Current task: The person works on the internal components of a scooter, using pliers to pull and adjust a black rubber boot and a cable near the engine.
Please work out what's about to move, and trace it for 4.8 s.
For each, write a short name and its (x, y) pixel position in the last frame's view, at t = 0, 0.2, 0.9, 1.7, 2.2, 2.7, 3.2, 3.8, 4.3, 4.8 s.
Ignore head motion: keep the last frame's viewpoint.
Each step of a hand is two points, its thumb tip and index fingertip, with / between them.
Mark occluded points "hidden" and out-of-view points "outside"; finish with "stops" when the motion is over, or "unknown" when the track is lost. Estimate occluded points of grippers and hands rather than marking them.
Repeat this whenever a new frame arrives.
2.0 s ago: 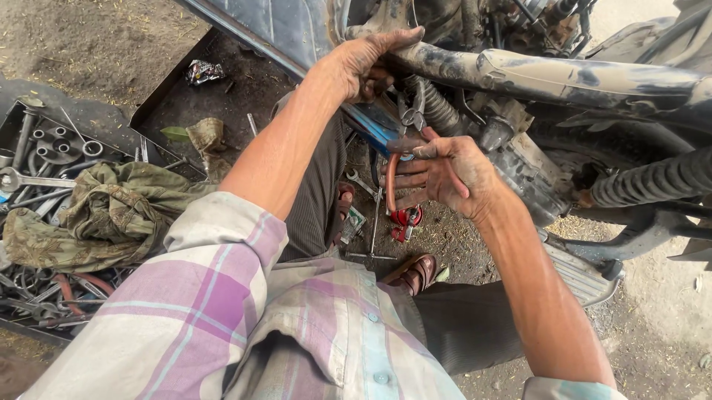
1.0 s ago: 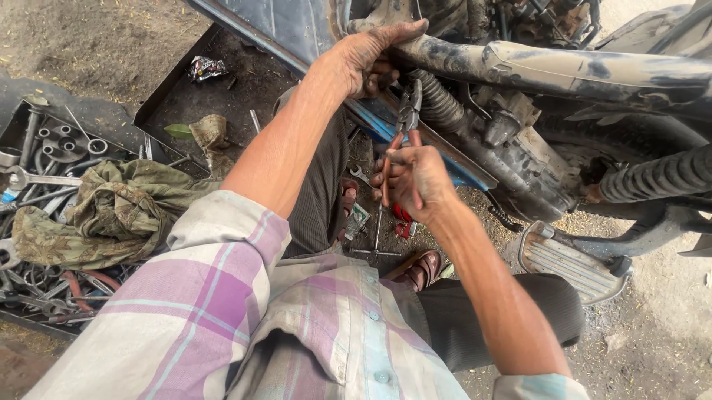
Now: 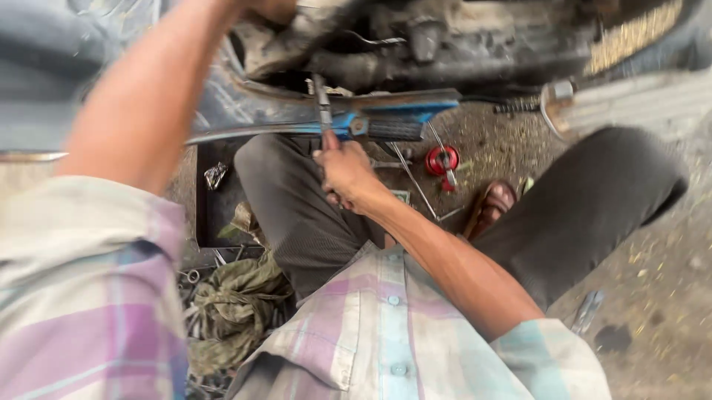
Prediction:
red-handled pliers: (328, 131) (327, 129) (325, 124) (331, 126) (330, 125) (324, 114) (322, 147) (311, 142) (308, 147) (312, 149)
left hand: (294, 16)/(284, 19) (281, 19)/(271, 21) (264, 32)/(254, 30) (272, 39)/(267, 33) (273, 41)/(269, 34) (225, 5)/outside (312, 102)/(322, 106) (314, 82)/(305, 91) (318, 77)/(306, 90) (320, 78)/(305, 102)
right hand: (317, 154)/(327, 169) (315, 147)/(324, 167) (314, 140)/(323, 160) (314, 136)/(326, 157) (317, 145)/(329, 144) (306, 134)/(316, 143) (315, 159)/(323, 167) (311, 148)/(318, 162) (301, 156)/(308, 161) (308, 164)/(314, 166)

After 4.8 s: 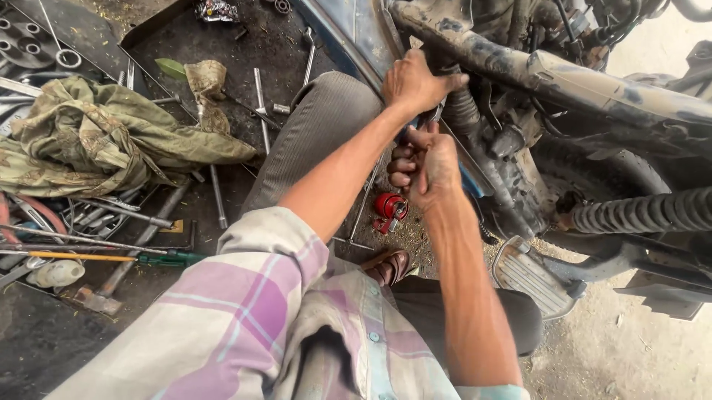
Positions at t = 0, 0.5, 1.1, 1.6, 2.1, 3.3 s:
red-handled pliers: (429, 127) (433, 128) (439, 131) (427, 134) (434, 132) (560, 278)
left hand: (466, 82)/(422, 73) (465, 95)/(428, 77) (453, 80)/(429, 75) (467, 87)/(425, 68) (465, 75)/(426, 58) (446, 79)/(437, 63)
right hand: (409, 131)/(413, 138) (415, 136)/(423, 141) (423, 141)/(421, 143) (402, 143)/(411, 146) (410, 147)/(418, 145) (556, 303)/(577, 288)

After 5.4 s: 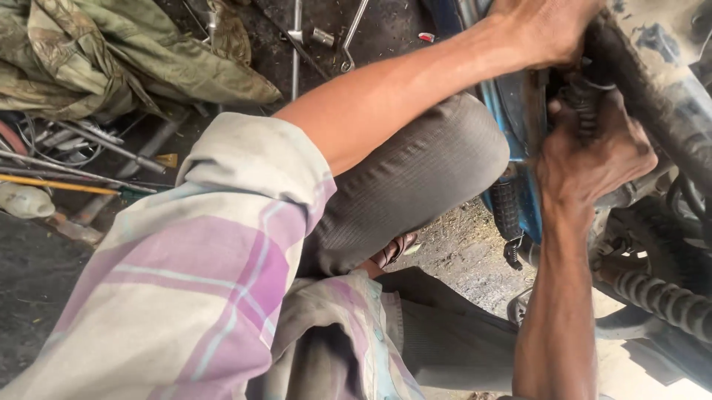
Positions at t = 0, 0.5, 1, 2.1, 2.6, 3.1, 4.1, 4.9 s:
red-handled pliers: hidden hidden hidden hidden hidden (531, 352) (531, 352) (543, 368)
black ribbed rubber boot: (585, 106) (580, 120) (581, 101) (588, 94) (590, 104) (578, 122) (620, 219) (620, 219)
right hand: (574, 92)/(591, 93) (571, 121)/(577, 108) (560, 111)/(585, 99) (558, 107)/(615, 98) (562, 120)/(588, 113) (556, 117)/(591, 108) outside/(584, 399) (534, 379)/(533, 389)

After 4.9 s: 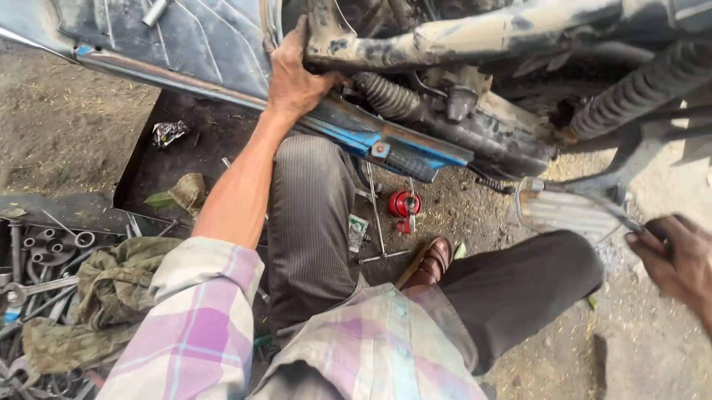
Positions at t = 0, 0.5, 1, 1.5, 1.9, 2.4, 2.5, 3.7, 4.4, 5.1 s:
red-handled pliers: (625, 221) (372, 170) (363, 139) (354, 138) (354, 143) (350, 150) (351, 150) (363, 152) (358, 129) (348, 135)
left hand: (351, 78)/(307, 13) (351, 87)/(317, 24) (355, 93)/(312, 26) (353, 95)/(313, 25) (353, 93)/(314, 22) (353, 93)/(319, 29) (353, 94)/(316, 31) (347, 90)/(318, 32) (355, 1)/outside (374, 52)/(367, 36)
right hand: (634, 239)/(647, 247) (369, 197)/(358, 170) (352, 144)/(338, 142) (338, 136)/(328, 146) (337, 156)/(338, 166) (337, 161)/(333, 165) (338, 162)/(332, 165) (357, 168)/(354, 172) (363, 152)/(364, 157) (365, 159)/(362, 167)

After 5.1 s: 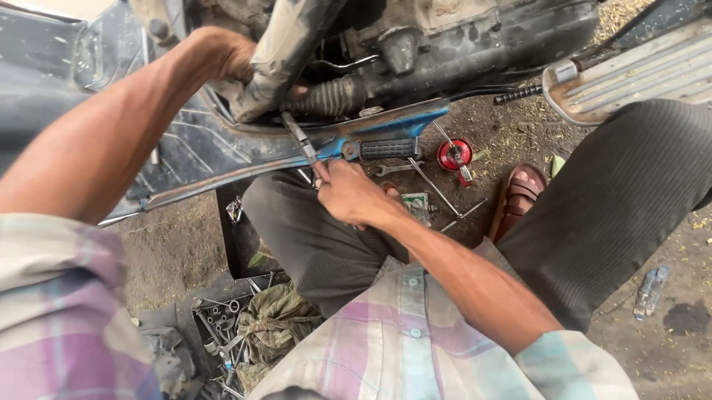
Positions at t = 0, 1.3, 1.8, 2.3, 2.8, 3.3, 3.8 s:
red-handled pliers: (314, 161) (317, 158) (309, 160) (313, 158) (357, 204) (419, 206) (410, 211)
left hand: (286, 79)/(283, 64) (293, 83)/(277, 68) (296, 74)/(277, 70) (290, 73)/(267, 76) (269, 70)/(254, 68) (219, 181)/(194, 163) (292, 276)/(279, 270)
right hand: (322, 182)/(329, 188) (321, 178)/(329, 187) (308, 179)/(318, 195) (304, 176)/(314, 188) (356, 224)/(371, 222) (416, 231)/(420, 226) (403, 234)/(411, 220)

